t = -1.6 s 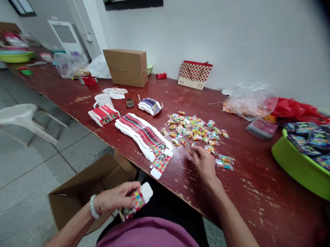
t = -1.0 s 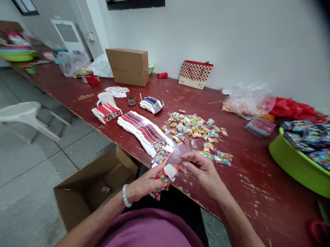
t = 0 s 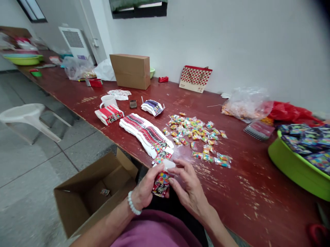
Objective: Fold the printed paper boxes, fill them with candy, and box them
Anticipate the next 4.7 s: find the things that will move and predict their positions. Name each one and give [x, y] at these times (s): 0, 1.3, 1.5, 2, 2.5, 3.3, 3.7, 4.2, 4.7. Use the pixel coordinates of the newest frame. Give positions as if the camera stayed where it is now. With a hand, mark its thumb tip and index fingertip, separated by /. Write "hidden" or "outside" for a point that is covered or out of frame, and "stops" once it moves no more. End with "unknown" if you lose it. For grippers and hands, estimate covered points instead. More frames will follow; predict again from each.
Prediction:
colorful printed paper box: [161, 183] [163, 188] [162, 187] [150, 182] [138, 184] [119, 186] stops
colorful printed paper box: [162, 157] [162, 157] [162, 157] [162, 157] [163, 160] [159, 172] [165, 169] [163, 180] [159, 183]
left hand: [163, 164]/[172, 170] [166, 167]/[176, 168] [166, 167]/[174, 164] [150, 163]/[158, 162] [136, 167]/[136, 160] [169, 185]/[170, 186] [167, 174]/[165, 165] [163, 169]/[165, 165] [163, 167]/[164, 163]
right hand: [174, 178]/[169, 171] [168, 174]/[168, 177] [164, 188]/[163, 175] [149, 195]/[152, 164] [164, 160]/[171, 151] [165, 170]/[164, 159] [167, 167]/[165, 165] [170, 165]/[168, 168] [169, 169]/[168, 172]

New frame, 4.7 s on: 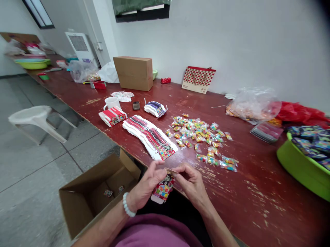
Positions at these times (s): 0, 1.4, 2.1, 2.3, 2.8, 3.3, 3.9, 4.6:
colorful printed paper box: [163, 187] [173, 181] [138, 196] [155, 179] [166, 179] [163, 180] [164, 187] [168, 190]
small clear candy packet: [201, 158] [201, 158] [192, 163] [180, 168] [172, 172] hidden hidden hidden
left hand: [167, 171]/[168, 166] [179, 171]/[180, 165] [138, 205]/[140, 200] [159, 184]/[161, 177] [167, 189]/[172, 175] [164, 162]/[172, 165] [165, 167]/[173, 166] [165, 166]/[178, 170]
right hand: [173, 172]/[172, 176] [192, 162]/[189, 156] [195, 166]/[193, 163] [185, 170]/[181, 167] [181, 175]/[174, 165] [175, 178]/[177, 167] [172, 177]/[170, 178] [170, 175]/[172, 180]

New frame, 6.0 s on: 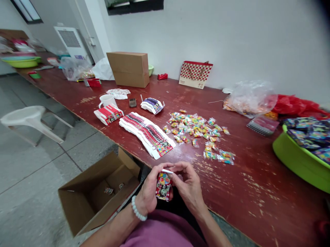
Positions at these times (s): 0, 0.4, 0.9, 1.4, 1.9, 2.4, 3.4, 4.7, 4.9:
colorful printed paper box: [163, 186] [164, 187] [165, 186] [162, 187] [163, 183] hidden hidden [127, 170] [127, 170]
colorful printed paper box: [164, 147] [164, 147] [164, 147] [164, 147] [164, 147] [164, 147] [171, 158] [182, 159] [185, 161]
left hand: [164, 166]/[174, 163] [163, 163]/[173, 164] [166, 164]/[176, 165] [165, 167]/[172, 164] [161, 165]/[165, 166] [119, 163]/[119, 158] [169, 150]/[174, 155] [189, 160]/[190, 151] [188, 159]/[190, 152]
right hand: [170, 172]/[172, 170] [168, 174]/[167, 174] [168, 172]/[170, 175] [164, 181]/[163, 177] [158, 193]/[158, 166] [165, 149]/[172, 141] [181, 147]/[181, 145] [187, 154]/[189, 142] [189, 155]/[190, 143]

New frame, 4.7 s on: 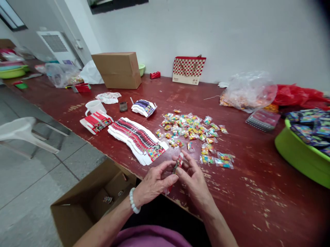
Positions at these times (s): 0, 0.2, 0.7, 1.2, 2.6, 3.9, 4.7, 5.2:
colorful printed paper box: [174, 172] [177, 174] [183, 172] [171, 179] [146, 198] [150, 201] [151, 184] [153, 186]
colorful printed paper box: [156, 152] [156, 152] [161, 156] [160, 159] stops
left hand: [179, 176]/[181, 162] [178, 175]/[182, 163] [160, 155]/[160, 148] [180, 201]/[184, 180] [163, 217]/[162, 205] [152, 189]/[153, 183] [151, 162]/[164, 182] [155, 164]/[169, 170]
right hand: [177, 167]/[181, 151] [180, 169]/[182, 151] [189, 163]/[193, 152] [171, 176]/[183, 156] [162, 205]/[163, 180] [158, 181]/[160, 185] [157, 171]/[159, 175] [161, 170]/[159, 175]

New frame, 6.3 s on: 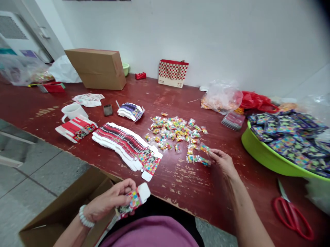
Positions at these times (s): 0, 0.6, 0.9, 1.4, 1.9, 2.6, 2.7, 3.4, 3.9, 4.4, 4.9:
colorful printed paper box: [130, 202] [156, 192] [157, 193] [153, 200] [156, 201] [150, 209] [149, 208] [146, 205] [138, 206] [82, 224] hidden
small clear candy packet: [205, 149] [171, 177] hidden hidden hidden hidden hidden hidden hidden hidden hidden
left hand: [136, 199]/[136, 195] [164, 198]/[167, 186] [167, 197]/[169, 183] [157, 179]/[160, 175] [158, 179]/[158, 167] [156, 178]/[165, 173] [155, 178]/[163, 173] [152, 180]/[160, 175] [142, 180]/[150, 180] [84, 186]/[91, 182] [136, 179]/[138, 172]
right hand: [208, 152]/[208, 152] [179, 174]/[174, 175] [167, 182]/[164, 186] [158, 189]/[155, 189] [160, 191]/[160, 189] [157, 197]/[154, 192] [156, 197]/[155, 192] [153, 198]/[152, 192] [140, 216]/[138, 187] [154, 169]/[159, 158] [153, 170]/[162, 159]

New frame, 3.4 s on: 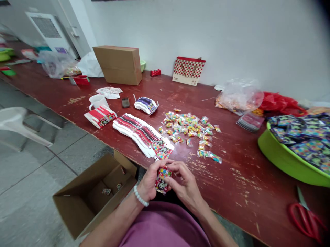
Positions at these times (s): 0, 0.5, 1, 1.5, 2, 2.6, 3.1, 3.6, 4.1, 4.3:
colorful printed paper box: [163, 180] [155, 181] [109, 189] hidden hidden hidden hidden [116, 189] stops
colorful printed paper box: [164, 153] [164, 153] [164, 153] [165, 156] [162, 168] [164, 173] [163, 176] [163, 175] [169, 169] [167, 174]
left hand: [167, 163]/[174, 161] [158, 162]/[164, 163] [109, 161]/[113, 159] [152, 161]/[153, 156] [166, 172]/[175, 177] [176, 185]/[177, 177] [176, 192]/[176, 182] [177, 178]/[175, 180] [170, 170]/[165, 154] [170, 167]/[168, 162]
right hand: [168, 176]/[168, 172] [155, 192]/[155, 167] [165, 158]/[171, 148] [165, 158]/[174, 149] [171, 159]/[172, 147] [170, 169]/[169, 170] [172, 177]/[173, 181] [170, 169]/[170, 168] [173, 163]/[175, 154] [175, 162]/[173, 163]

